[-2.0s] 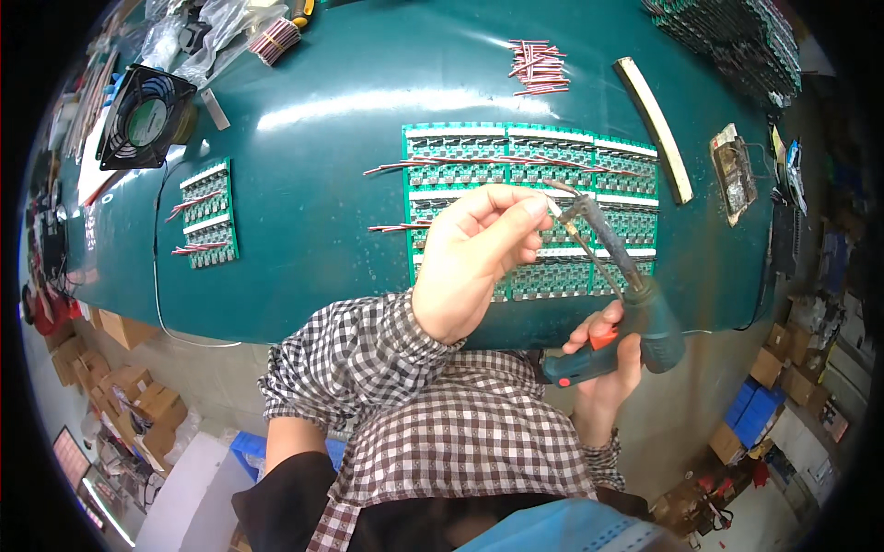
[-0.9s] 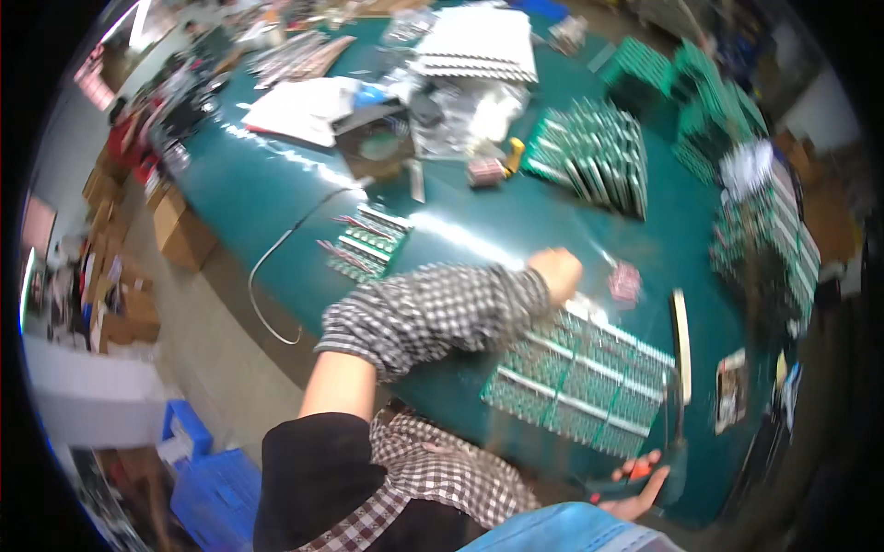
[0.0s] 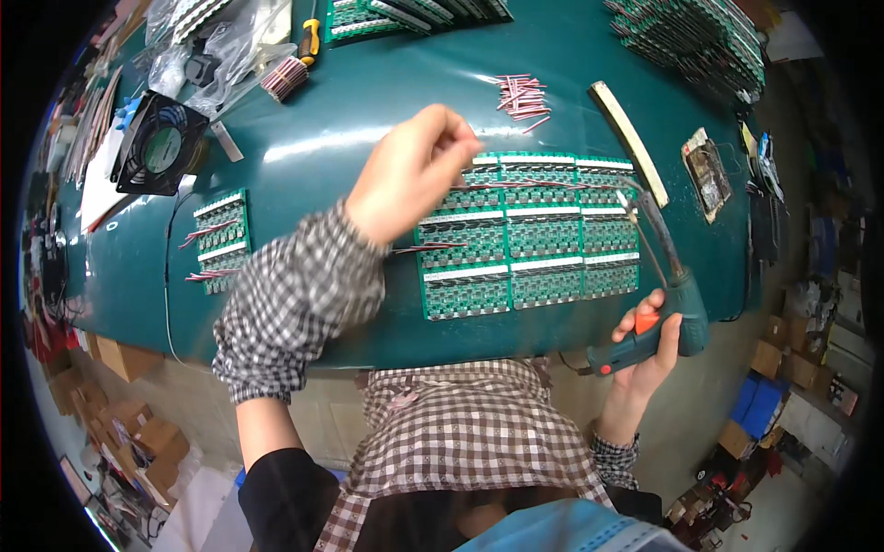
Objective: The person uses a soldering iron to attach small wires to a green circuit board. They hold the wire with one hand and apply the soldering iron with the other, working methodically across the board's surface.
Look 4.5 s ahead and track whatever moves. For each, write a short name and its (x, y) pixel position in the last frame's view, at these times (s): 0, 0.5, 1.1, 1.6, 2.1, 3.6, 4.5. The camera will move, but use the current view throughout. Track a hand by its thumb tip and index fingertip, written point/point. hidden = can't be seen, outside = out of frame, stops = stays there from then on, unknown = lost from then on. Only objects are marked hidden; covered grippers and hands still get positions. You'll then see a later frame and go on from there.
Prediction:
teal soldering gun with orange trigger: (682, 298) (642, 261) (742, 310) (730, 307) (645, 324) (632, 304) (640, 314)
short red and white wire: (477, 139) (563, 303) (530, 280) (525, 263) (519, 237) (475, 250) (448, 249)
left hand: (475, 147)/(465, 148) (536, 303)/(556, 307) (522, 285)/(517, 282) (516, 266)/(523, 263) (507, 245)/(516, 234) (466, 253)/(474, 234) (455, 248)/(450, 245)
right hand: (679, 315)/(654, 297) (574, 299)/(604, 254) (722, 310)/(725, 291) (716, 311)/(710, 293) (640, 349)/(608, 319) (642, 321)/(602, 310) (626, 342)/(610, 311)

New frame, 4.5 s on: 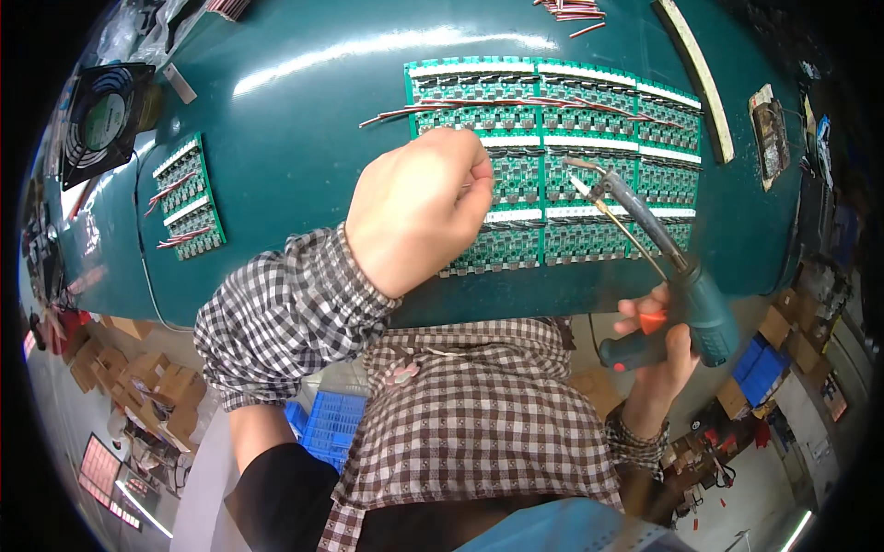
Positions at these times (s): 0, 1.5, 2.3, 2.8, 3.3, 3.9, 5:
teal soldering gun with orange trigger: (698, 297) (669, 289) (661, 289) (660, 289) (661, 288) (665, 293) (669, 297)
short red and white wire: (471, 184) (497, 177) stops
right hand: (678, 330)/(662, 281) (639, 322)/(638, 284) (623, 325)/(632, 286) (622, 324)/(631, 286) (622, 323)/(631, 285) (629, 325)/(635, 288) (630, 328)/(639, 288)

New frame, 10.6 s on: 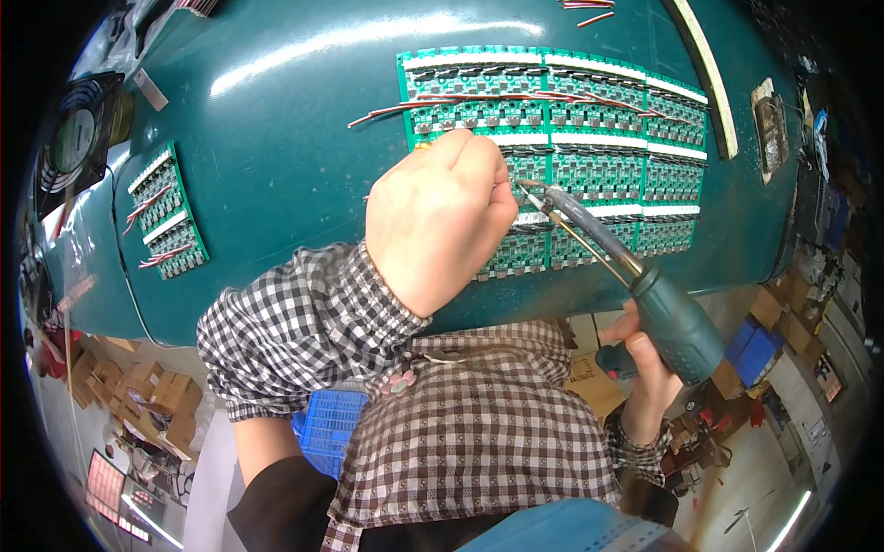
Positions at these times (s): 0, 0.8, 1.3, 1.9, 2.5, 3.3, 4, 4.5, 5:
teal soldering gun with orange trigger: (666, 306) (659, 305) (677, 306) (710, 297) (727, 300) (733, 311) (721, 313) (709, 310) (699, 308)
short red and white wire: (508, 184) (510, 183) (509, 183) (482, 185) (482, 185) (482, 185) hidden hidden hidden
short red and white wire: hidden hidden hidden hidden outside (537, 29) (512, 161) (502, 174) (516, 173)
left hand: (486, 184)/(483, 182) (487, 179)/(487, 177) (486, 180)/(485, 177) (479, 212)/(484, 172) (505, 1)/outside (519, 26)/(500, 17) (494, 161)/(492, 152) (494, 176)/(488, 173) (503, 173)/(502, 171)
right hand: (631, 336)/(634, 295) (626, 336)/(630, 294) (644, 337)/(642, 301) (699, 316)/(678, 281) (715, 326)/(692, 288) (725, 336)/(702, 293) (706, 341)/(689, 293) (689, 338)/(678, 289) (680, 334)/(669, 281)

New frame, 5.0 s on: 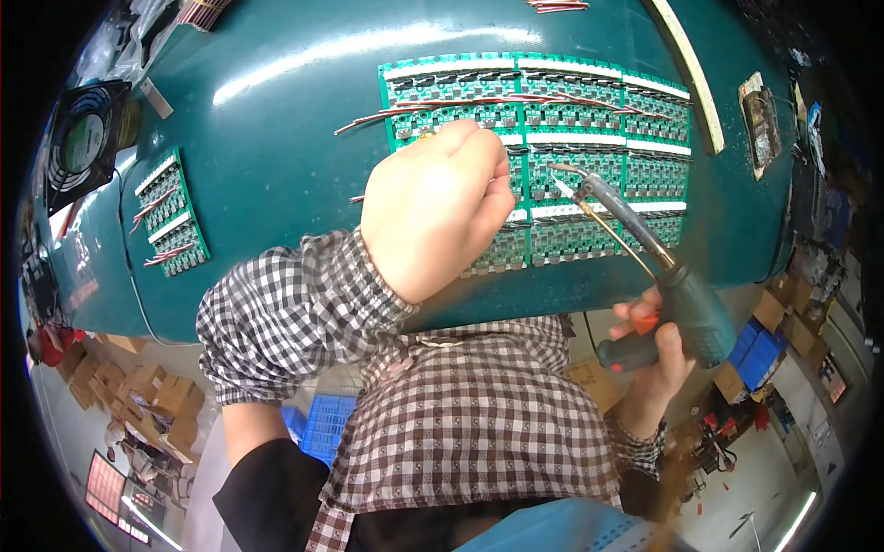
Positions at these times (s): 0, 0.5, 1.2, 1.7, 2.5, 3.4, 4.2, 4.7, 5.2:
teal soldering gun with orange trigger: (688, 301) (676, 301) (662, 295) (658, 295) (655, 292) (659, 296) (658, 295) (666, 298) (812, 323)
right hand: (668, 327)/(658, 277) (645, 330)/(641, 291) (624, 324)/(631, 286) (616, 323)/(630, 286) (614, 322)/(626, 286) (616, 326)/(628, 292) (625, 322)/(626, 287) (631, 326)/(638, 286) (802, 301)/(802, 285)

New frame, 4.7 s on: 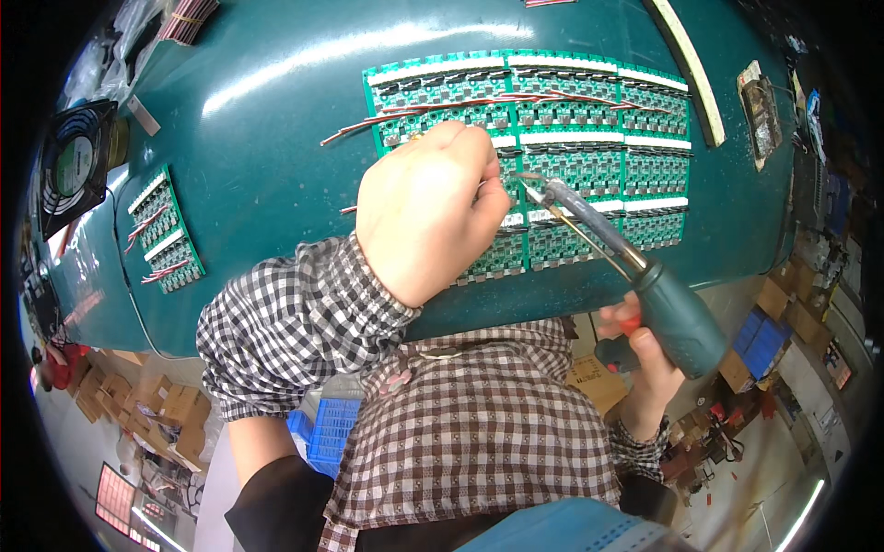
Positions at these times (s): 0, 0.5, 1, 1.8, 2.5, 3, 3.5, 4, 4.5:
teal soldering gun with orange trigger: (668, 301) (819, 319) (759, 309) (684, 308) (659, 304) stops
short red and white wire: (489, 179) (483, 188) (467, 187) (488, 184) stops
right hand: (632, 332)/(639, 289) (809, 296)/(809, 279) (760, 323)/(736, 293) (653, 341)/(649, 296) (624, 334)/(625, 292) (619, 332)/(624, 290) (627, 334)/(625, 299) (626, 335)/(626, 306) (625, 335)/(629, 293)

